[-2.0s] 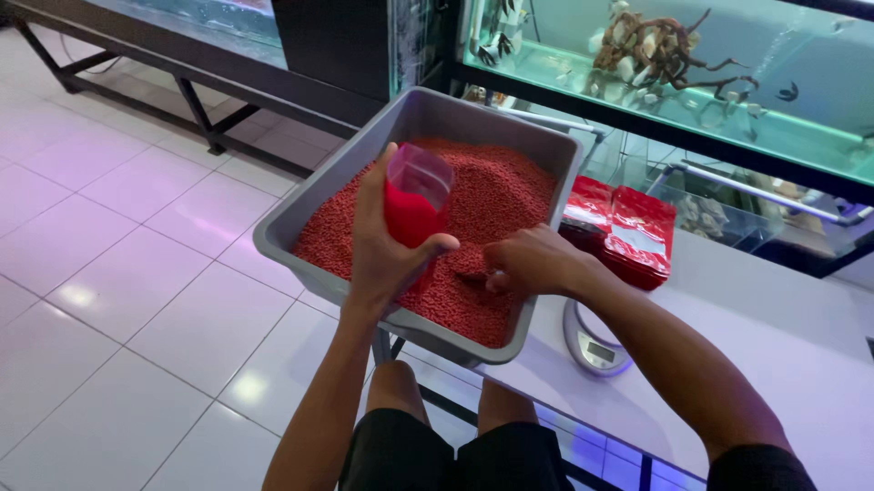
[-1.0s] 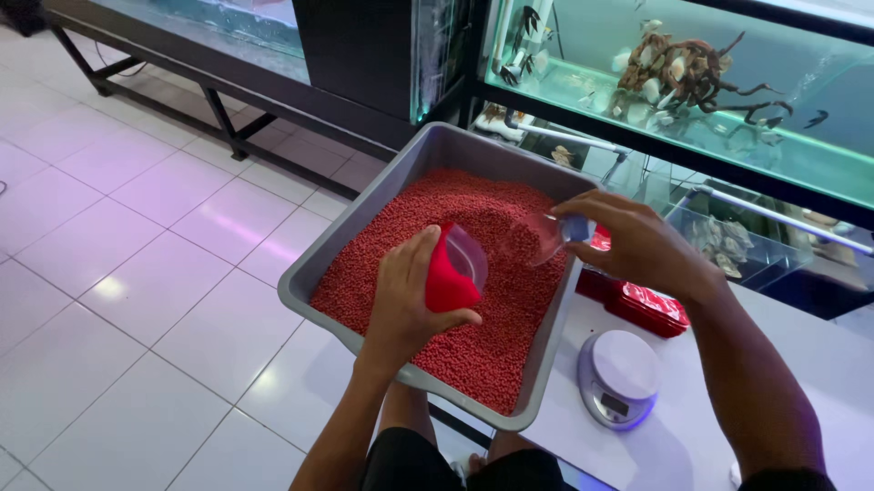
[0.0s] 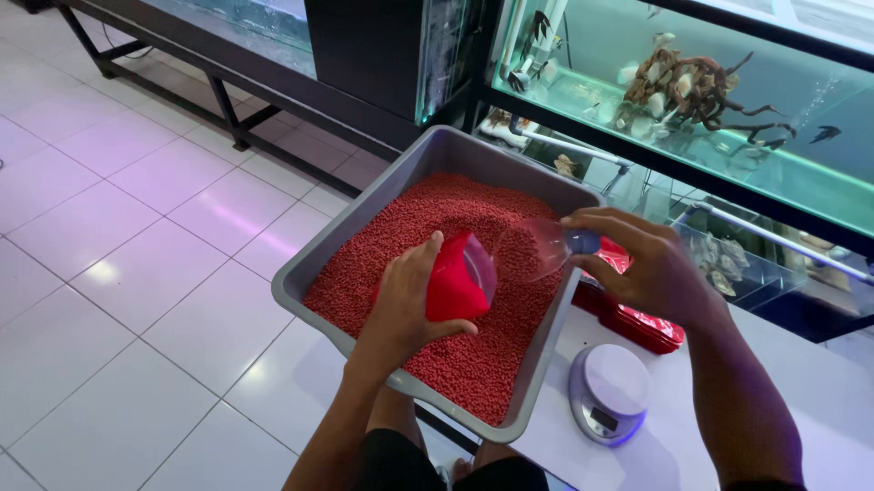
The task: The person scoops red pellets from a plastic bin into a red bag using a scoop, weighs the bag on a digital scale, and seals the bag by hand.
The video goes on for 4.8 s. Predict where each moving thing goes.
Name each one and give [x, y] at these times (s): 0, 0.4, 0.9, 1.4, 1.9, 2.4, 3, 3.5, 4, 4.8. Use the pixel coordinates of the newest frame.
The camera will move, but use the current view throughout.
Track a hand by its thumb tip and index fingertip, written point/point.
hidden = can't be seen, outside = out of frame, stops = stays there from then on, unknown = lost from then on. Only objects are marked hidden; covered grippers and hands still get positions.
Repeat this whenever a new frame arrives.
red stand-up pouch: [459, 281] [455, 277] [447, 268] stops
clear cut-bottle scoop with blue cap: [542, 248] [507, 234] [470, 330] [531, 278] [503, 218] [475, 336] [543, 237] [498, 219] [481, 328] [501, 245]
left hand: [478, 337]/[436, 238] [476, 325]/[436, 236] [470, 314]/[426, 231] stops
right hand: [571, 265]/[566, 229] [550, 249]/[532, 232] [489, 324]/[486, 319] [558, 294]/[541, 259] [547, 241]/[525, 218] [488, 338]/[487, 330] [570, 256]/[561, 217] [536, 235]/[524, 217] [502, 341]/[498, 331] [535, 262]/[523, 230]

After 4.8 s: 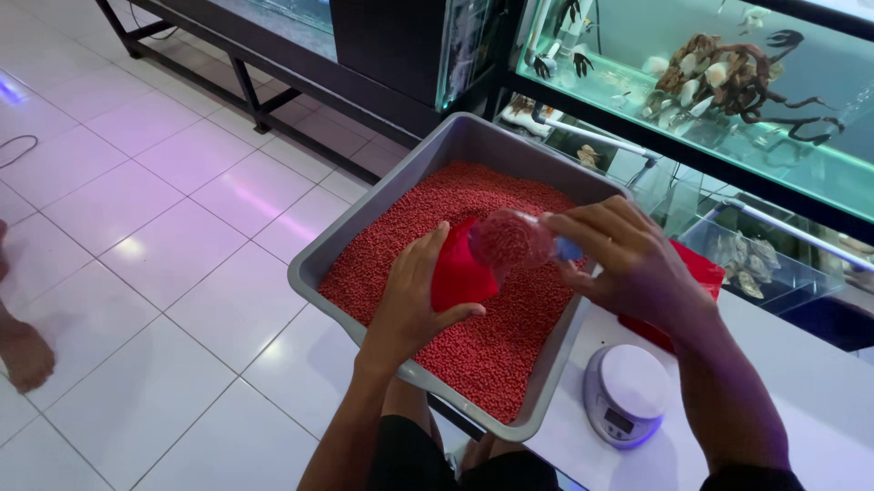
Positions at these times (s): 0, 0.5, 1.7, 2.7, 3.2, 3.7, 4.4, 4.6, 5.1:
clear cut-bottle scoop with blue cap: [522, 241] [507, 255] [509, 244] [522, 319] [512, 244] [507, 288] [557, 254] [541, 243] [518, 223]
left hand: [485, 314]/[443, 227] [481, 304]/[419, 215] [485, 311]/[437, 221] stops
right hand: [557, 260]/[546, 227] [514, 264]/[501, 255] [547, 259]/[530, 237] [552, 317]/[536, 294] [545, 259]/[533, 230] [512, 291]/[503, 286] [583, 266]/[574, 236] [566, 269]/[560, 224] [543, 238]/[531, 221]

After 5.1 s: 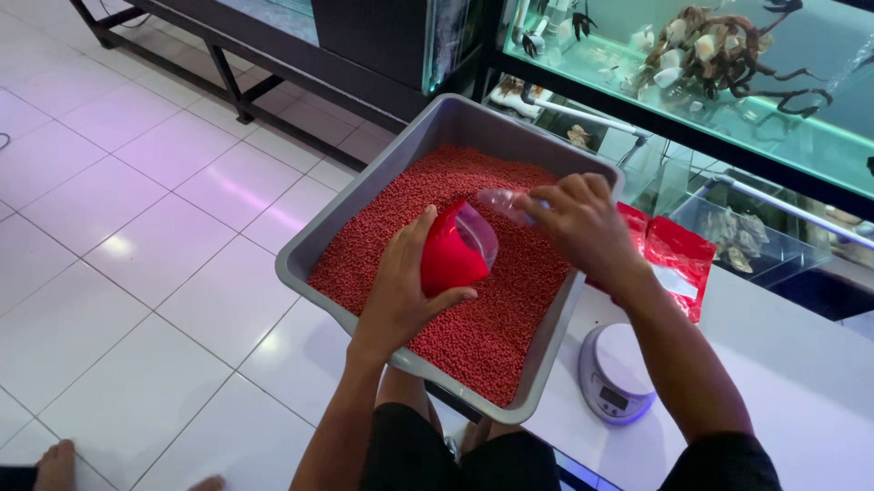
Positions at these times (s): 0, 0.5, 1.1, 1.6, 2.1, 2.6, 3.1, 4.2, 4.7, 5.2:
clear cut-bottle scoop with blue cap: [509, 206] [502, 288] [518, 224] [526, 222] [518, 296] [538, 213] [532, 252] [541, 223] [519, 247] [491, 319]
right hand: [535, 220]/[522, 204] [514, 298]/[502, 279] [548, 250]/[541, 205] [540, 238]/[530, 220] [531, 308]/[521, 291] [568, 235]/[561, 194] [553, 264]/[534, 242] [569, 242]/[559, 198] [540, 260]/[518, 235] [514, 321]/[492, 295]

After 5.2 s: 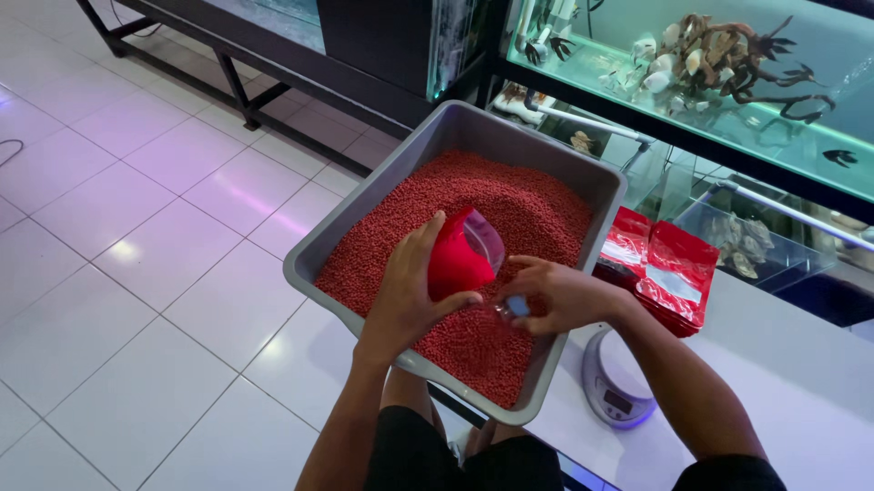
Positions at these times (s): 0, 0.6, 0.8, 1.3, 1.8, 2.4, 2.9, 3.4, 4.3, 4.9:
clear cut-bottle scoop with blue cap: [496, 323] [549, 229] [512, 244] [515, 334] [509, 319] [511, 240] [516, 295] [506, 330] [543, 220] [493, 334]
right hand: [518, 325]/[497, 300] [571, 254]/[571, 214] [536, 263]/[534, 240] [543, 341]/[529, 315] [540, 319]/[519, 298] [540, 262]/[529, 232] [536, 310]/[528, 286] [528, 332]/[507, 313] [567, 243]/[558, 217] [507, 342]/[495, 323]

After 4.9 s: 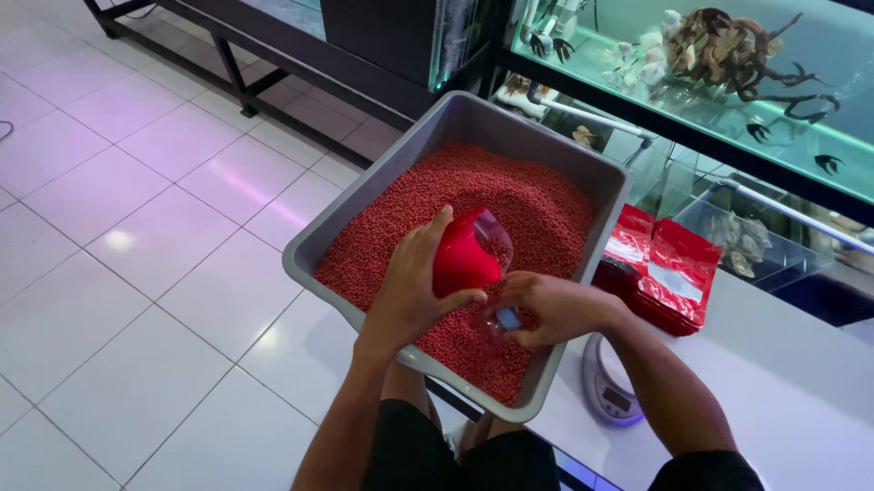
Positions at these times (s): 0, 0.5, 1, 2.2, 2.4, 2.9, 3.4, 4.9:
red stand-up pouch: [470, 254] [469, 256] [458, 252] [630, 309] [683, 353] [734, 453] [745, 469] [671, 354]
clear cut-bottle scoop with blue cap: [496, 330] [569, 241] [551, 221] [502, 293] stops
left hand: [486, 304]/[447, 213] [486, 304]/[448, 213] [478, 286]/[441, 210] [596, 297]/[607, 281] [652, 337]/[664, 324] [714, 431]/[726, 422] [732, 488]/[715, 432] [614, 336]/[618, 318]
right hand: [512, 338]/[500, 319] [596, 253]/[586, 216] [567, 250]/[570, 221] [647, 343]/[650, 333] [693, 388]/[702, 395] [750, 487]/[753, 473] outside/[735, 478] [707, 407]/[708, 384]

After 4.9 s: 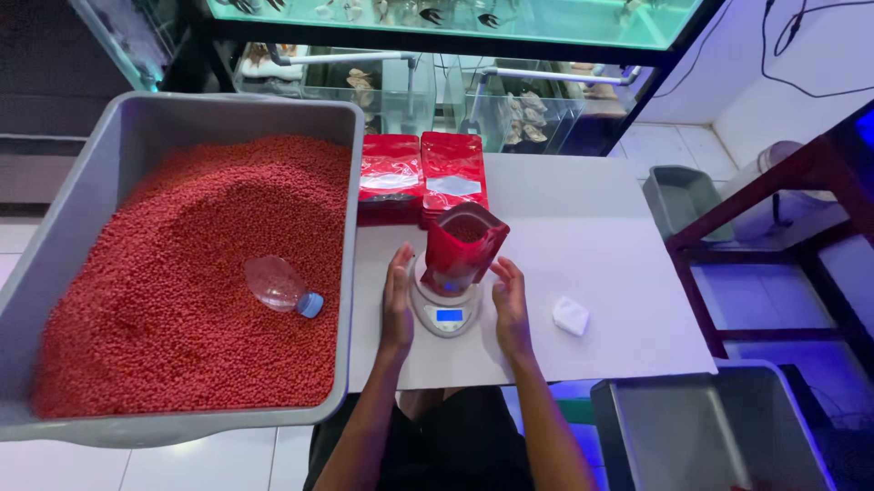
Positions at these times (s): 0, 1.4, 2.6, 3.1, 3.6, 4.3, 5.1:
red stand-up pouch: [460, 251] [461, 252] [353, 272] [352, 273] [377, 258] [462, 253] [461, 253]
left hand: [398, 266]/[406, 245] [457, 282]/[429, 247] [349, 300]/[343, 278] [348, 301]/[341, 274] [359, 299]/[335, 272] [429, 258]/[432, 241] [426, 273]/[414, 238]
right hand: [499, 280]/[501, 258] [474, 301]/[482, 274] [396, 307]/[426, 242] [395, 308]/[420, 245] [420, 308]/[444, 259] [447, 298]/[467, 271] [493, 286]/[502, 260]

